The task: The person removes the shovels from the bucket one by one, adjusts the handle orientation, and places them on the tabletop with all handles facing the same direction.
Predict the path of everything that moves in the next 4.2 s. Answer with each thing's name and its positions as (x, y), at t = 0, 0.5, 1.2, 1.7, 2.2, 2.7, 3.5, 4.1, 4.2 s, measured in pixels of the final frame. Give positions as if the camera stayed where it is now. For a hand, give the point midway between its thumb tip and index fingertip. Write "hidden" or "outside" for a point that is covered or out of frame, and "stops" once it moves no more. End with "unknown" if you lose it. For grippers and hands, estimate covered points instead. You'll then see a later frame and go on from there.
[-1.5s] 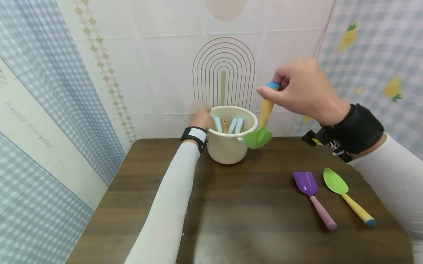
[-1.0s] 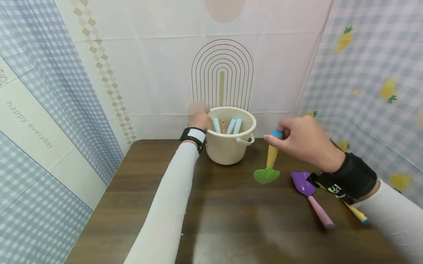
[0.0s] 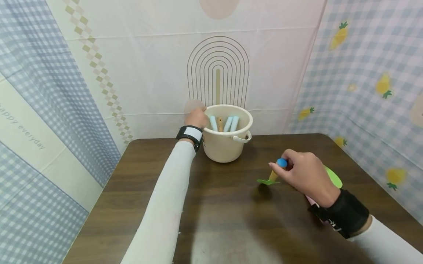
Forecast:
green pointed trowel with yellow handle: (272, 179) (271, 182) (269, 189) stops
right hand: (279, 169) (280, 185) (277, 202) (275, 209) (276, 211) (274, 207) (262, 140) (233, 115) (230, 113)

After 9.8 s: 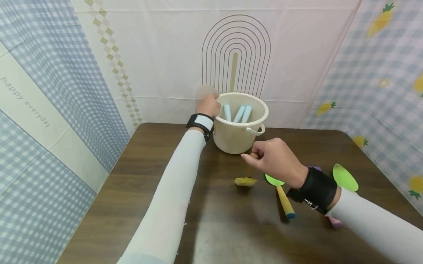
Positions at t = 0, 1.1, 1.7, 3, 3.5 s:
yellow shovel with wooden handle: (247, 178) (247, 183) (244, 184) (244, 187) (244, 188)
right hand: (253, 161) (251, 193) (245, 207) (244, 215) (243, 151)

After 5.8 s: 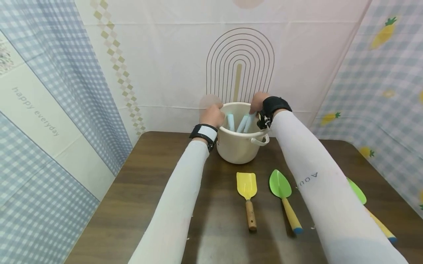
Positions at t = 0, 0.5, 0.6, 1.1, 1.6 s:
light blue shovel: (249, 123) (252, 114) (253, 111) (253, 102) (254, 103)
right hand: (253, 113) (261, 95) (262, 91) (262, 77) (259, 71)

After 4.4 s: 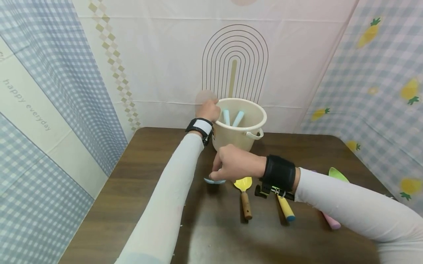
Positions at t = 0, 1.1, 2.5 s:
light blue shovel: (215, 180) (209, 188) (210, 191)
right hand: (215, 179) (203, 212) (233, 135)

